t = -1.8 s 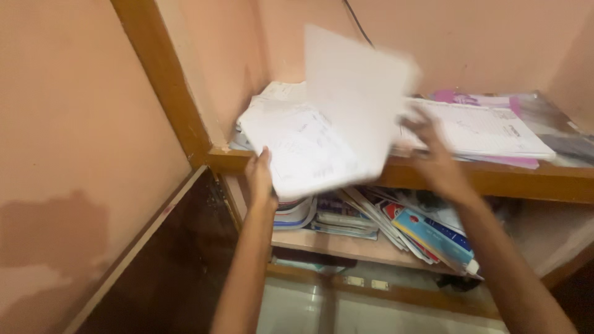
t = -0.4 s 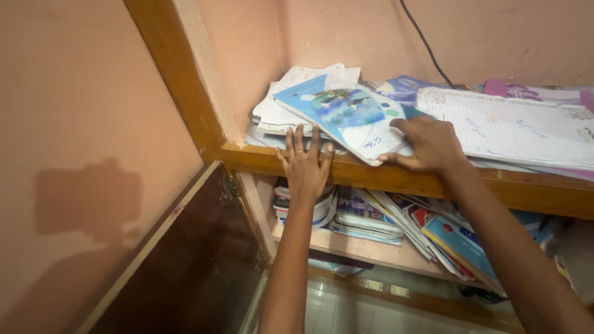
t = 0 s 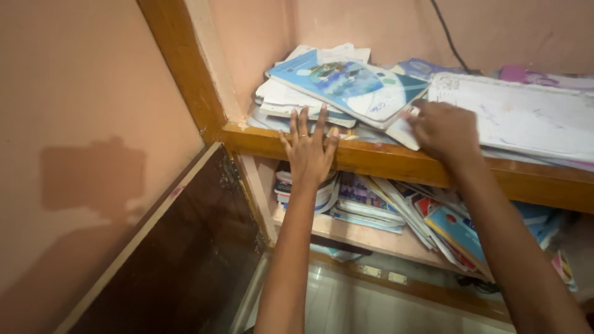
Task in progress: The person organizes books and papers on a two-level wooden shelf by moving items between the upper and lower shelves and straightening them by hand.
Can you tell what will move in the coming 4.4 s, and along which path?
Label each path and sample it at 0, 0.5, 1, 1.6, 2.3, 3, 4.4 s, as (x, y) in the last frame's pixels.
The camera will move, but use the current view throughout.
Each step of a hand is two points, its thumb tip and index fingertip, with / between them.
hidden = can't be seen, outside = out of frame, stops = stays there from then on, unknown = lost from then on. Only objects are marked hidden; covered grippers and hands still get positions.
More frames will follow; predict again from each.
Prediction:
thick dark green book: hidden (302, 163) (294, 179) (306, 181) (324, 200) (357, 231) (359, 68)
left hand: (338, 132)/(325, 106) (311, 190)/(288, 186) (306, 199)/(292, 195) (307, 213)/(302, 198) (297, 203)/(308, 206) (338, 235)/(333, 232) (354, 112)/(302, 68)
right hand: (406, 116)/(414, 106) (324, 184)/(328, 171) (302, 183)/(294, 175) (302, 183)/(291, 172) (337, 217)/(316, 215) (398, 288)/(405, 251) (395, 112)/(397, 106)

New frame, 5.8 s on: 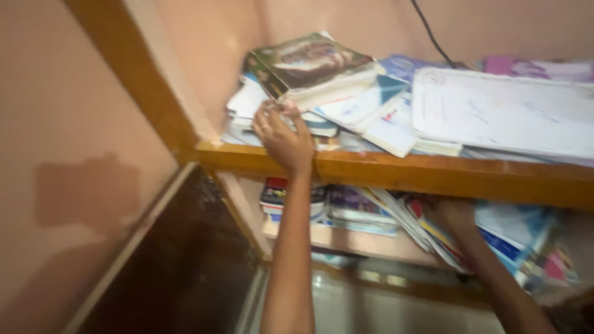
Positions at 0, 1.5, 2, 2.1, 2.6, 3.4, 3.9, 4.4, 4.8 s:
long blue and white notebook: (492, 218) (401, 252) (417, 248) (455, 235) (549, 108) (575, 114) (580, 85) (563, 105) (563, 105)
long blue and white notebook: hidden (506, 220) (506, 220) (506, 220) (506, 220) (506, 220) (506, 220) (506, 220) (463, 217)
left hand: (291, 104)/(283, 108) (383, 258)/(370, 225) (390, 280)/(411, 251) (440, 283)/(468, 245) (510, 156)/(485, 109) (511, 107)/(458, 75) (510, 108)/(461, 77) (442, 248)/(442, 211) (386, 286)/(382, 261)
right hand: (417, 200)/(420, 191) (428, 268)/(395, 245) (544, 280)/(506, 235) outside/(592, 210) outside/(593, 117) (535, 152)/(538, 117) outside (493, 250)/(498, 238) (437, 220)/(440, 215)

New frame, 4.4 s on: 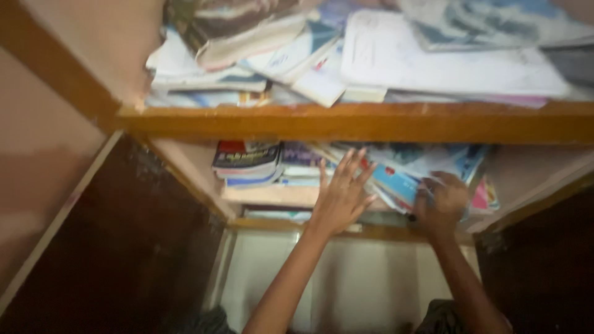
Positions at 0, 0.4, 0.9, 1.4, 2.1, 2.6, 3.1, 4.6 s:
long blue and white notebook: (422, 158) (393, 166) (391, 175) (368, 184) (309, 201) hidden (355, 16) (361, 78)
green and white notebook: hidden hidden hidden (403, 205) (403, 205) (403, 205) (403, 205) (394, 194)
left hand: (375, 197)/(372, 163) (335, 239)/(330, 218) (339, 231)/(333, 209) (327, 207)/(337, 176) (287, 207)/(295, 188) (231, 186)/(226, 169) (313, 54)/(327, 29) (353, 151)/(338, 113)
right hand: (422, 192)/(426, 181) (379, 172)/(381, 166) (365, 180)/(377, 163) (369, 206)/(361, 192) (390, 214)/(376, 197) (425, 120)/(477, 63) (470, 8)/outside (378, 215)/(365, 195)

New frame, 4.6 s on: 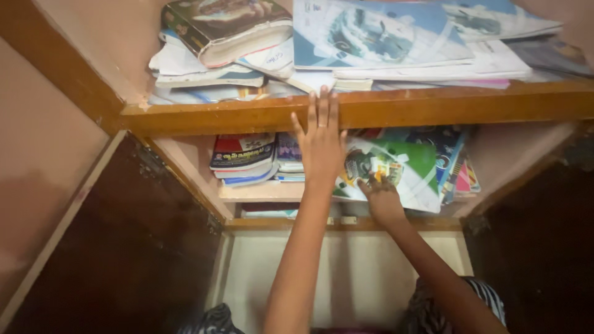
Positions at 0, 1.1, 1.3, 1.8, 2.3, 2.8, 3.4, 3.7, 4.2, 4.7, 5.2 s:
green and white notebook: (388, 172) (292, 147) outside (242, 33) (226, 10) (234, 4) (237, 12) stops
red, white and black study guide: (243, 151) (243, 151) (243, 151) (243, 151) (243, 151) (243, 151) (243, 151) (243, 151) (224, 154) (248, 155) (289, 186)
left hand: (349, 132)/(334, 97) (204, 174)/(206, 149) (103, 85)/(92, 49) (214, 74)/(201, 48) (212, 61)/(161, 31) (213, 64)/(171, 34) (213, 69)/(174, 36) (216, 68)/(177, 38) (223, 63)/(187, 35) (225, 91)/(200, 64) (263, 207)/(271, 208)
right hand: (374, 197)/(361, 179) (344, 135)/(316, 126) outside (280, 79)/(286, 42) (251, 32)/(246, 0) (267, 32)/(249, 14) (284, 187)/(288, 187) (289, 194)/(293, 195) (264, 163)/(269, 149) (273, 156)/(269, 149) (321, 190)/(301, 185)

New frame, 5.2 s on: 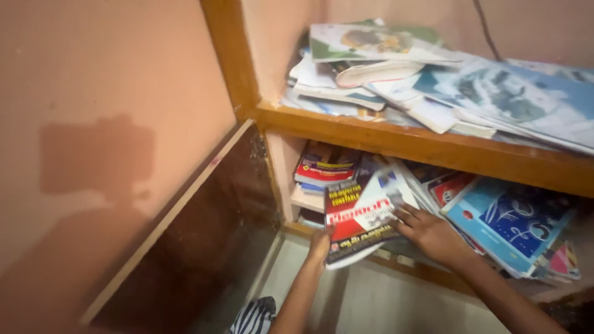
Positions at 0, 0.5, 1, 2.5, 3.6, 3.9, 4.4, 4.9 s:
red, white and black study guide: (369, 213) (513, 225) (593, 112) outside stops
blue floral notebook: (510, 223) (510, 223) (510, 223) (510, 223) (468, 238) (446, 245) (435, 255) (418, 264)
left hand: (333, 224)/(339, 228) (433, 224)/(436, 207) (487, 128)/(479, 109) (490, 133)/(484, 107) (404, 237)/(417, 251) (406, 241)/(408, 244) (399, 250)/(405, 252) (376, 276)/(373, 271)
right hand: (408, 228)/(389, 216) outside/(582, 293) outside (592, 134)/outside (443, 272)/(430, 253) (419, 304)/(416, 277) (459, 265)/(475, 251) (446, 290)/(467, 268)

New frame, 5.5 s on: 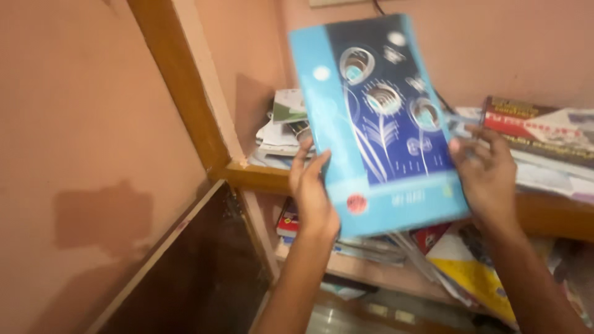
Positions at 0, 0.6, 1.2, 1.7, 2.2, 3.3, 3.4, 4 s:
blue floral notebook: (376, 125) (331, 103) stops
yellow and white notebook: (473, 274) (473, 274) (473, 274) (484, 267) (471, 273) (405, 294) (408, 296) (404, 299)
left hand: (326, 155)/(313, 138) (353, 142)/(327, 118) (350, 160)/(338, 144) (382, 251)/(365, 223) (415, 278)/(415, 288) (361, 313)/(360, 312) (359, 315)/(359, 311) (319, 283)/(323, 273)
right hand: (454, 148)/(468, 133) (402, 143)/(412, 140) (392, 216)/(401, 187) (462, 309)/(476, 282) (458, 325)/(443, 301) (473, 284)/(478, 276) (477, 283)/(471, 276) (493, 330)/(493, 308)

